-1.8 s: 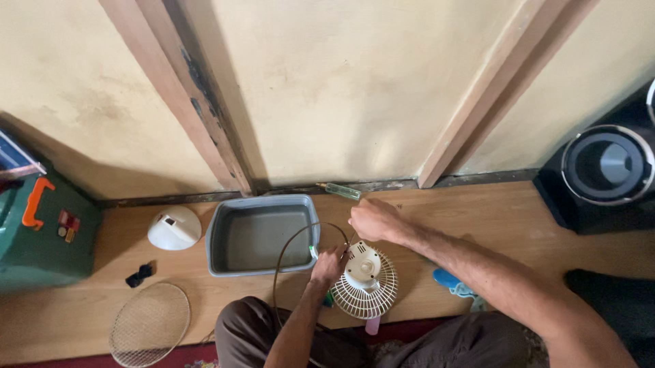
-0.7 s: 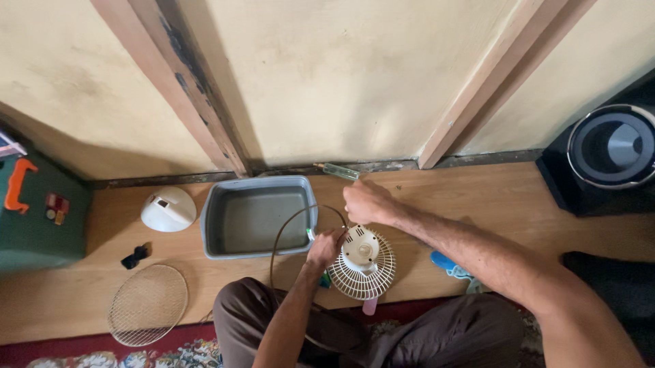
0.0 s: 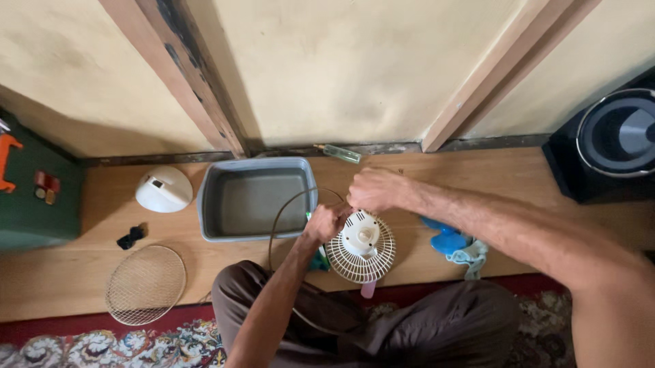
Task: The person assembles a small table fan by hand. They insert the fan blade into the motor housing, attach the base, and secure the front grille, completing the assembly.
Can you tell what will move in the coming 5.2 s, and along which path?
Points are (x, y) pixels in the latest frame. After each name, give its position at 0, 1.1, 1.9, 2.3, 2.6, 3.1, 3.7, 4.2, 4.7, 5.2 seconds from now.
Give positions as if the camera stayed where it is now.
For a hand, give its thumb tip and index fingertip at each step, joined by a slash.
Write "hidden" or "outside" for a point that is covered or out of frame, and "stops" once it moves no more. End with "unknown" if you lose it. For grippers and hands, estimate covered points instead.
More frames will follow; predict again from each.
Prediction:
red-handled screwdriver: hidden (355, 205) (341, 208) (356, 207) (351, 208) (341, 210) (347, 205) (352, 202) (356, 198) (360, 195)
left hand: (349, 214)/(353, 209) (359, 254)/(347, 214) (363, 259)/(340, 220) (365, 260)/(341, 219) (360, 244)/(342, 219) (339, 223)/(342, 217) (344, 219)/(341, 218) (345, 219)/(350, 214) (353, 208)/(350, 206) (359, 197)/(356, 191)
right hand: (363, 205)/(364, 200) (360, 200)/(369, 197) (348, 202)/(346, 197) (363, 182)/(362, 179) (371, 193)/(358, 178) (339, 209)/(344, 196) (338, 198)/(337, 185) (343, 194)/(353, 186) (332, 191)/(338, 171) (353, 182)/(359, 179)

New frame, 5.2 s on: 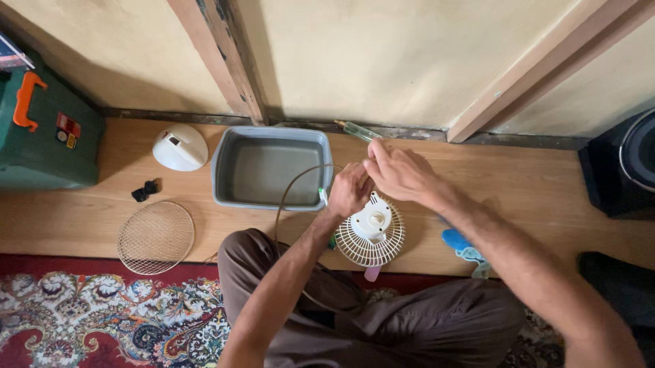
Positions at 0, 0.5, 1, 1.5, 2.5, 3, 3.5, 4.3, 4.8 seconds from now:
red-handled screwdriver: (375, 175) (380, 172) (379, 180) (379, 181) (389, 186) (375, 209) (378, 207) (380, 202) (376, 198)
left hand: (375, 178)/(372, 171) (383, 176)/(384, 168) (388, 181)/(383, 177) (365, 190)/(366, 182) (379, 235)/(353, 210) (388, 249)/(352, 207) (387, 249)/(354, 206) (386, 236)/(355, 207) (371, 222)/(355, 205)
right hand: (370, 162)/(376, 159) (382, 173)/(399, 163) (380, 171)/(395, 163) (384, 172)/(401, 172) (379, 189)/(389, 183) (357, 218)/(375, 200) (361, 218)/(377, 198) (369, 207)/(378, 202) (364, 206)/(370, 202)

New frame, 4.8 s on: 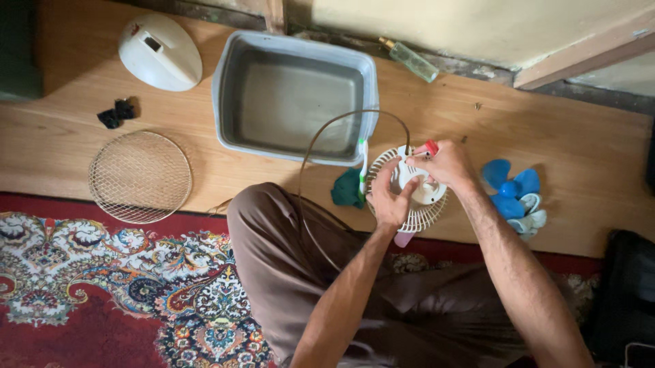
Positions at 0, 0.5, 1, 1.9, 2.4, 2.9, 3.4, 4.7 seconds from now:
red-handled screwdriver: (425, 151) (494, 116) (481, 140) (487, 141) (459, 143) (460, 148) (447, 151) (461, 134)
white fan motor housing with rear grille: (411, 186) (415, 183) (420, 184) (421, 186) (422, 184) (424, 190) (427, 191) (420, 187)
left hand: (417, 181)/(398, 158) (413, 175)/(396, 154) (415, 174)/(401, 149) (415, 174)/(405, 151) (414, 173)/(401, 150) (417, 176)/(406, 153) (419, 176)/(410, 151) (470, 144)/(462, 138)
right hand: (409, 160)/(414, 155) (482, 104)/(482, 95) (545, 94)/(516, 96) (471, 141)/(476, 125) (472, 136)/(471, 119) (455, 143)/(472, 134) (441, 124)/(459, 129) (471, 147)/(484, 126)

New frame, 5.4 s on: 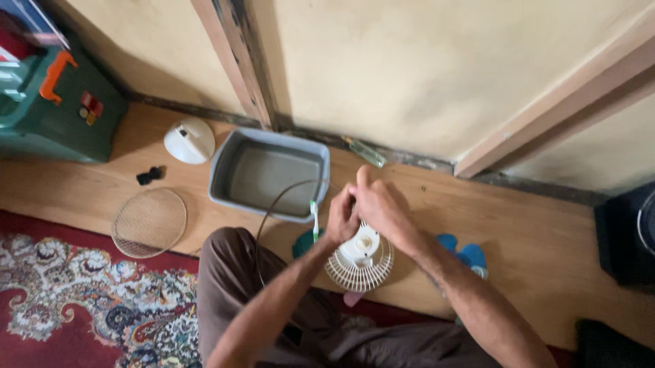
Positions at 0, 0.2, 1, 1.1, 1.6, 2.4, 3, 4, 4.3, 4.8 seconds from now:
red-handled screwdriver: hidden hidden hidden hidden (363, 209) (355, 206) (358, 206) (361, 205) (348, 209) (355, 209)
left hand: (365, 197)/(367, 194) (364, 199)/(370, 199) (363, 207)/(371, 217) (362, 205)/(369, 218) (360, 260)/(344, 213) (355, 261)/(346, 216) (355, 260)/(346, 215) (356, 261)/(346, 217) (355, 262)/(349, 217) (358, 261)/(352, 216)
right hand: (354, 190)/(367, 173) (360, 195)/(365, 178) (360, 205)/(377, 208) (361, 201)/(378, 209) (366, 198)/(378, 196) (361, 208)/(363, 199) (377, 203)/(367, 201) (367, 195)/(379, 198) (360, 202)/(360, 198) (357, 195)/(370, 195)

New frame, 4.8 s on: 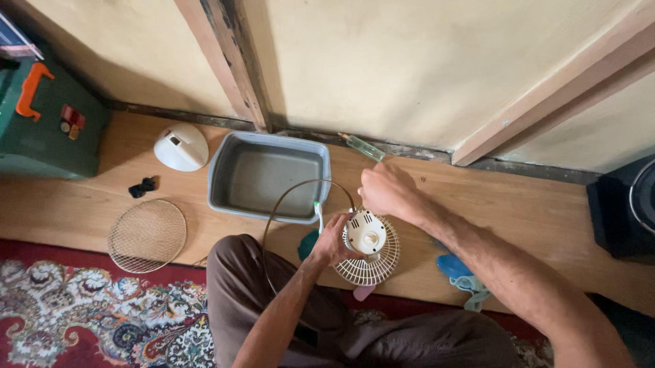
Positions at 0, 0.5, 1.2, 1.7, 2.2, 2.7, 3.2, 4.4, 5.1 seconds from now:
red-handled screwdriver: (359, 206) (361, 206) (363, 205) (353, 210) (364, 199) (358, 213) (358, 216) hidden (388, 191)
left hand: (363, 257)/(353, 213) (362, 254)/(348, 212) (361, 238)/(354, 214) (353, 221)/(350, 219) (354, 217)/(352, 215) (354, 221)/(354, 216) (353, 223)/(357, 216) (349, 222)/(357, 213) (363, 260)/(350, 208)
right hand: (361, 192)/(374, 191) (372, 203)/(364, 192) (360, 187)/(370, 186) (361, 201)/(359, 195) (368, 194)/(374, 197) (369, 208)/(369, 203) (372, 209)/(370, 208) (371, 197)/(381, 197) (414, 200)/(416, 206)

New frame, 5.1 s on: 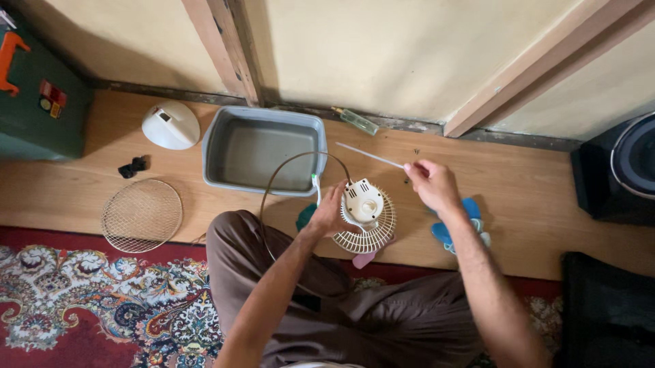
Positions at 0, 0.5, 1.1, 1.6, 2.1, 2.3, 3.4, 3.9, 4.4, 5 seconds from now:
red-handled screwdriver: (381, 159) (378, 171) (403, 170) (388, 181) stops
left hand: (357, 231)/(344, 181) (363, 228)/(346, 184) (375, 200)/(361, 181) (374, 185)/(364, 185) (382, 178)/(379, 178) (385, 179)/(380, 178) (409, 157)/(407, 155) (396, 168)/(391, 167) (398, 166)/(392, 165) (389, 167)/(385, 165)
right hand: (406, 168)/(409, 174) (398, 177)/(400, 181) (415, 193)/(417, 187) (398, 205)/(399, 204) (416, 164)/(419, 158) (415, 162)/(417, 157) (414, 159)/(428, 141) (418, 159)/(421, 157) (413, 154)/(414, 151) (414, 155)/(415, 149)

